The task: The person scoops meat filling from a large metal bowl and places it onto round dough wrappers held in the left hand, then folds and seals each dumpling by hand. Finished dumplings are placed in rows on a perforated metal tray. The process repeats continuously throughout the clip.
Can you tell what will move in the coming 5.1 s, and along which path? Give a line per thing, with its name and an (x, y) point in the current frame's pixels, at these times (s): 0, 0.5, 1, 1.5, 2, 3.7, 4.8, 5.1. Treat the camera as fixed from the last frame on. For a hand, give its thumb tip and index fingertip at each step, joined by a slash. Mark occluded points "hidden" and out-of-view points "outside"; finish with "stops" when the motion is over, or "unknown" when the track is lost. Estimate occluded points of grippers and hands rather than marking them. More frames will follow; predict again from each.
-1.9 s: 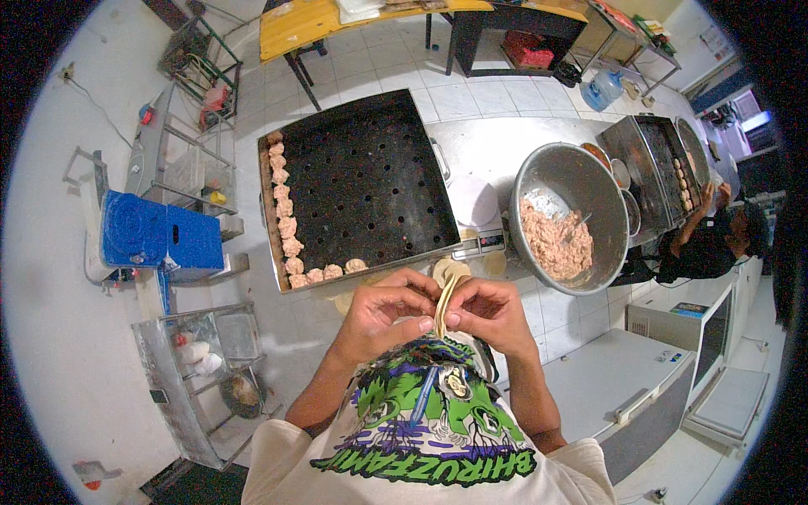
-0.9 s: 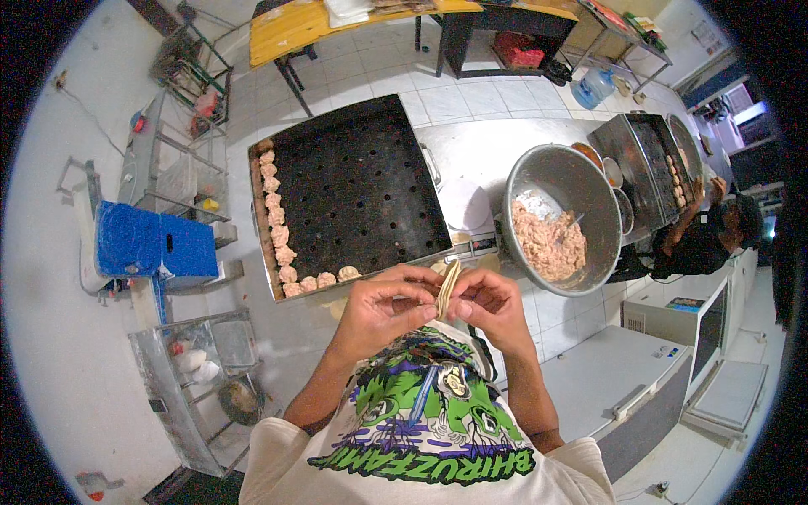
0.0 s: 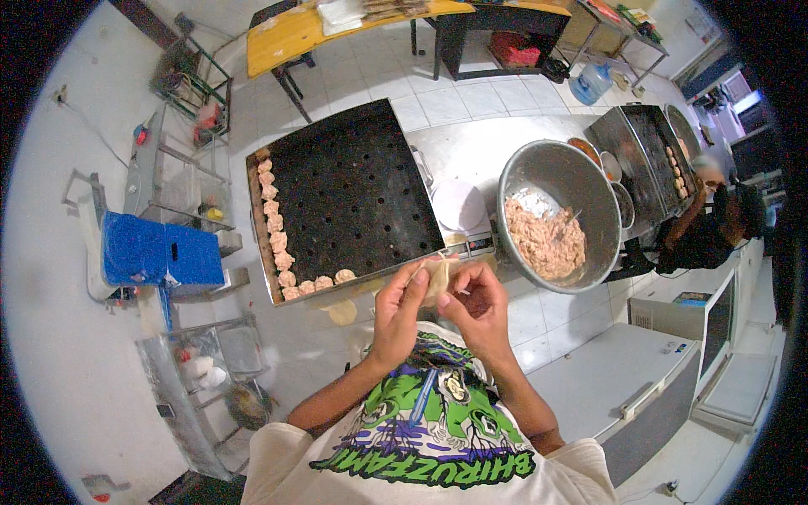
stack of round dough wrappers: (436, 279) (477, 283) (456, 279) (456, 287) (442, 276) (450, 281) (443, 289) (437, 288)
round dough wrapper: hidden (364, 261) (374, 292) hidden hidden hidden hidden hidden
left hand: (423, 274)/(442, 261) (357, 270)/(366, 255) (386, 303)/(374, 269) (390, 302)/(390, 276) (428, 285)/(435, 272) (392, 264)/(407, 257) (430, 291)/(430, 275) (428, 283)/(430, 276)
right hand: (436, 298)/(459, 292) (488, 284)/(503, 279) (467, 282)/(485, 271) (451, 283)/(476, 277) (430, 298)/(451, 277) (464, 278)/(484, 272) (452, 294)/(467, 279) (444, 297)/(460, 281)

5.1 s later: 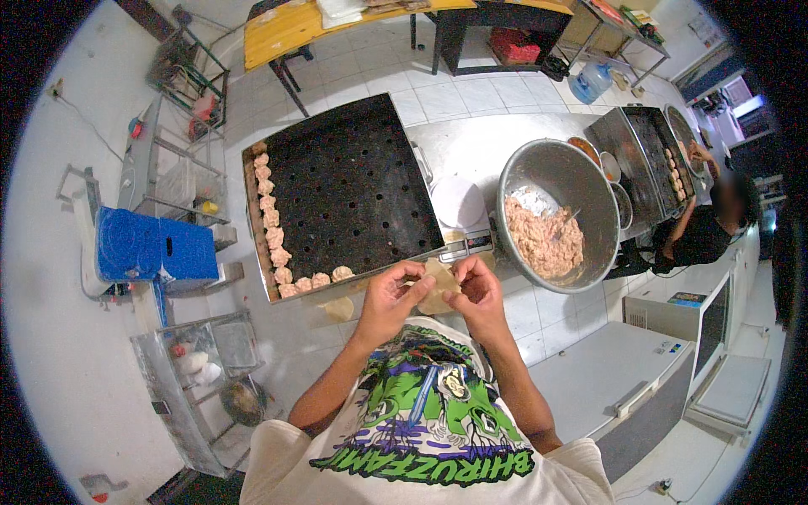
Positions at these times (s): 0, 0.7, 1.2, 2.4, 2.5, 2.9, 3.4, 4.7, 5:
stack of round dough wrappers: (437, 288) (455, 290) (437, 287) (458, 284) (448, 282) (439, 293) (424, 281) (450, 278) (450, 278)
round dough wrapper for a meat dumpling: hidden hidden hidden hidden hidden hidden (310, 281) (378, 265) (485, 273)
left hand: (428, 283)/(429, 276) (386, 301)/(381, 273) (429, 291)/(432, 282) (414, 296)/(416, 271) (430, 299)/(433, 278) (417, 294)/(420, 282) (329, 299)/(315, 272) (388, 273)/(384, 254) (480, 286)/(467, 252)
right hand: (444, 297)/(460, 281) (460, 283)/(479, 270) (449, 294)/(469, 267) (467, 291)/(479, 266) (457, 297)/(470, 270) (454, 288)/(464, 276) (437, 288)/(440, 279) (553, 248)/(550, 246) (534, 229)/(534, 227)

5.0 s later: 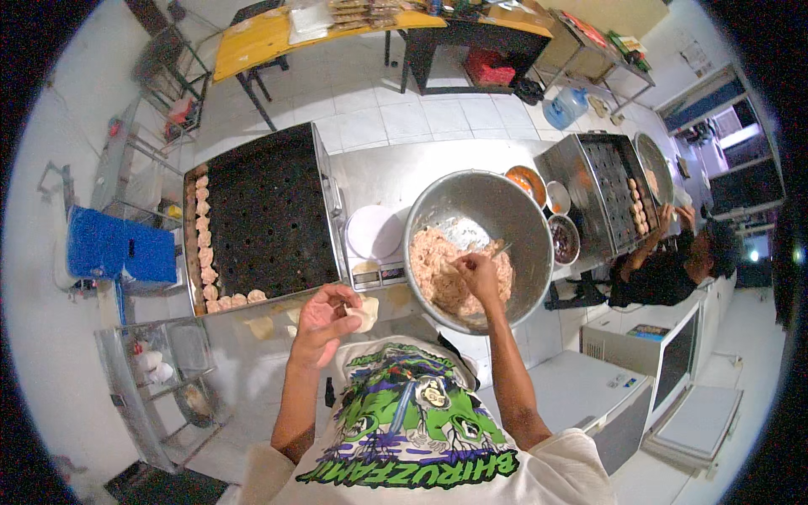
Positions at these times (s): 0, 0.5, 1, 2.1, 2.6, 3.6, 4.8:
round dough wrapper for a meat dumpling: (362, 313) (349, 306) (372, 280) (418, 280) (452, 281) (436, 282) (421, 301)
metal fork: (497, 251) (496, 252) (498, 254) (498, 253) hidden hidden (447, 236)
left hand: (354, 326)/(347, 291) (337, 330)/(318, 295) (366, 289)/(361, 271) (410, 287)/(411, 271) (415, 279)/(433, 268) (421, 293)/(414, 280) (408, 295)/(422, 286)
right hand: (458, 263)/(460, 260) (465, 261)/(470, 256) (463, 270)/(461, 263) (461, 267)/(459, 256) (471, 287)/(462, 264) (478, 263)/(475, 245) (444, 232)/(450, 226)

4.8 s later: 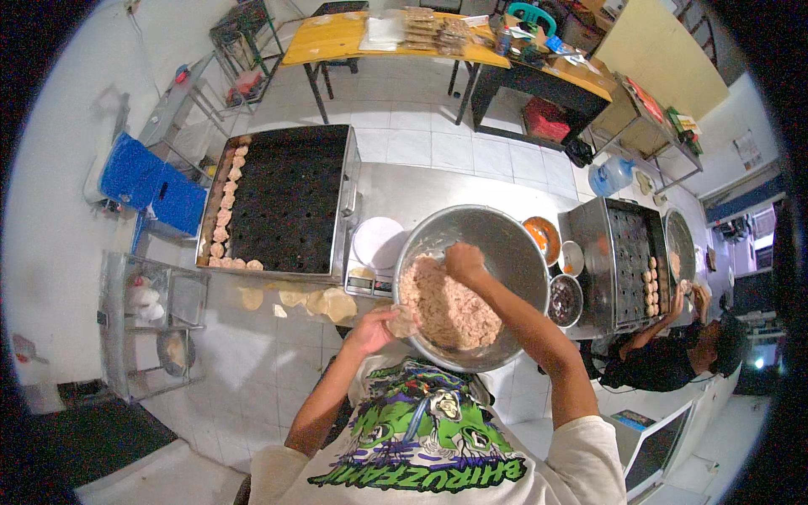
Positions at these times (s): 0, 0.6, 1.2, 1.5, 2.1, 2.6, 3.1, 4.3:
round dough wrapper for a meat dumpling: (403, 321) (401, 322) (425, 288) (416, 288) (418, 319) (416, 329) (412, 329) (408, 334)
metal fork: (444, 265) (444, 287) (452, 298) (467, 302) (457, 325) (448, 321) (457, 322) (506, 303)
left hand: (391, 311)/(408, 307) (391, 310)/(410, 305) (401, 272)/(431, 265) (391, 281)/(419, 268) (443, 348)/(440, 314) (448, 348)/(439, 317) (447, 337)/(434, 318) (428, 350)/(419, 328)
right hand: (445, 263)/(454, 258) (447, 287)/(456, 292) (465, 306)/(464, 303) (483, 314)/(483, 308) (487, 334)/(488, 325) (479, 337)/(482, 329) (496, 337)/(507, 336) (512, 311)/(519, 315)

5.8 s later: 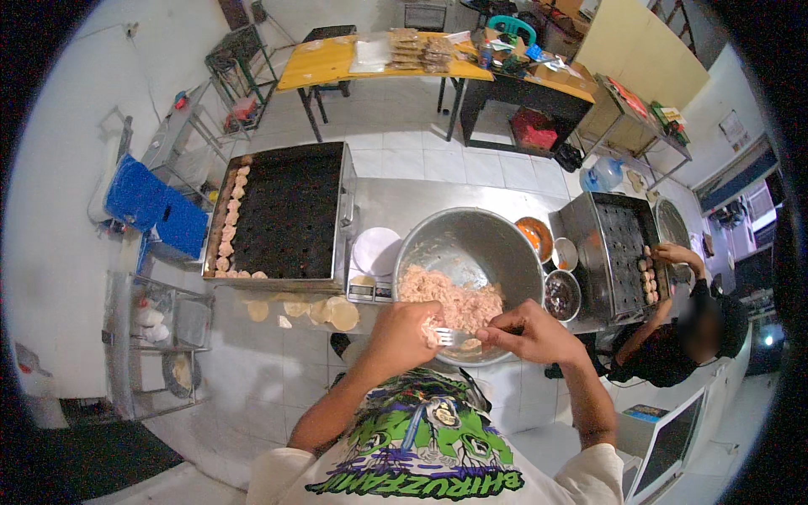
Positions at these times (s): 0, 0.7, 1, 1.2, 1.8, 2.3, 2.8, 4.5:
round dough wrapper for a meat dumpling: (429, 332) (346, 276) (296, 263) (257, 254) (257, 269) stops
metal fork: (460, 336) (487, 295) stops
left hand: (443, 340)/(435, 323) (390, 295)/(375, 288) (339, 266)/(338, 270) (274, 252)/(305, 248) (231, 271)/(240, 269) (261, 280)/(267, 282) (260, 279)/(265, 282) (266, 328)/(264, 318)
right hand: (481, 337)/(489, 347) (420, 304)/(432, 283) (329, 296)/(335, 262) (284, 286)/(291, 241) (291, 287)/(281, 276) (282, 284)/(280, 279) (283, 285)/(282, 279) (365, 326)/(369, 323)

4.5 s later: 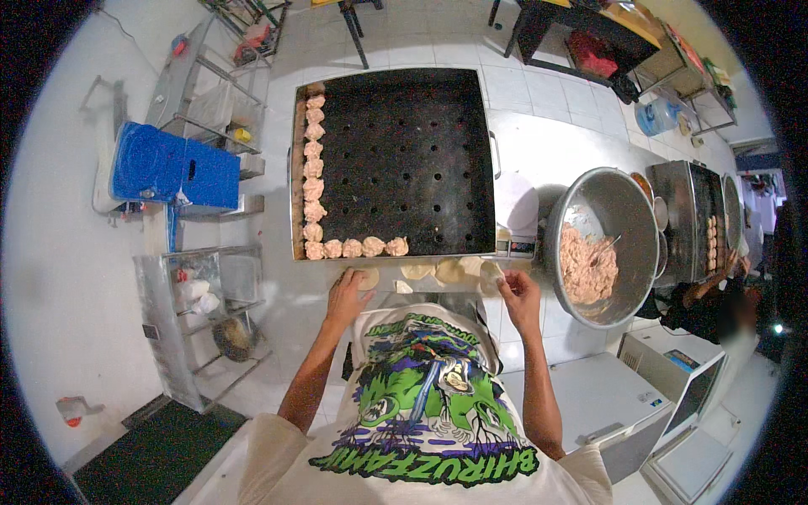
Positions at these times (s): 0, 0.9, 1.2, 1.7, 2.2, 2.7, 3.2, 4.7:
thin stack of round dough wrappers: (451, 270) (467, 262) (461, 267) (448, 291) (457, 301) (466, 289) (473, 287) (560, 258)
left hand: (369, 287)/(365, 276) (451, 278)/(455, 263) (446, 274)/(445, 264) (430, 292)/(436, 286) (447, 315)/(446, 302) (450, 303)/(455, 287) (457, 287)/(465, 281) (434, 244)/(436, 230)
right hand: (500, 281)/(501, 276) (498, 263)/(500, 257) (476, 276)/(486, 270) (457, 301)/(463, 288) (459, 316)/(465, 307) (462, 308)/(469, 301) (476, 304)/(486, 299) (556, 257)/(554, 250)

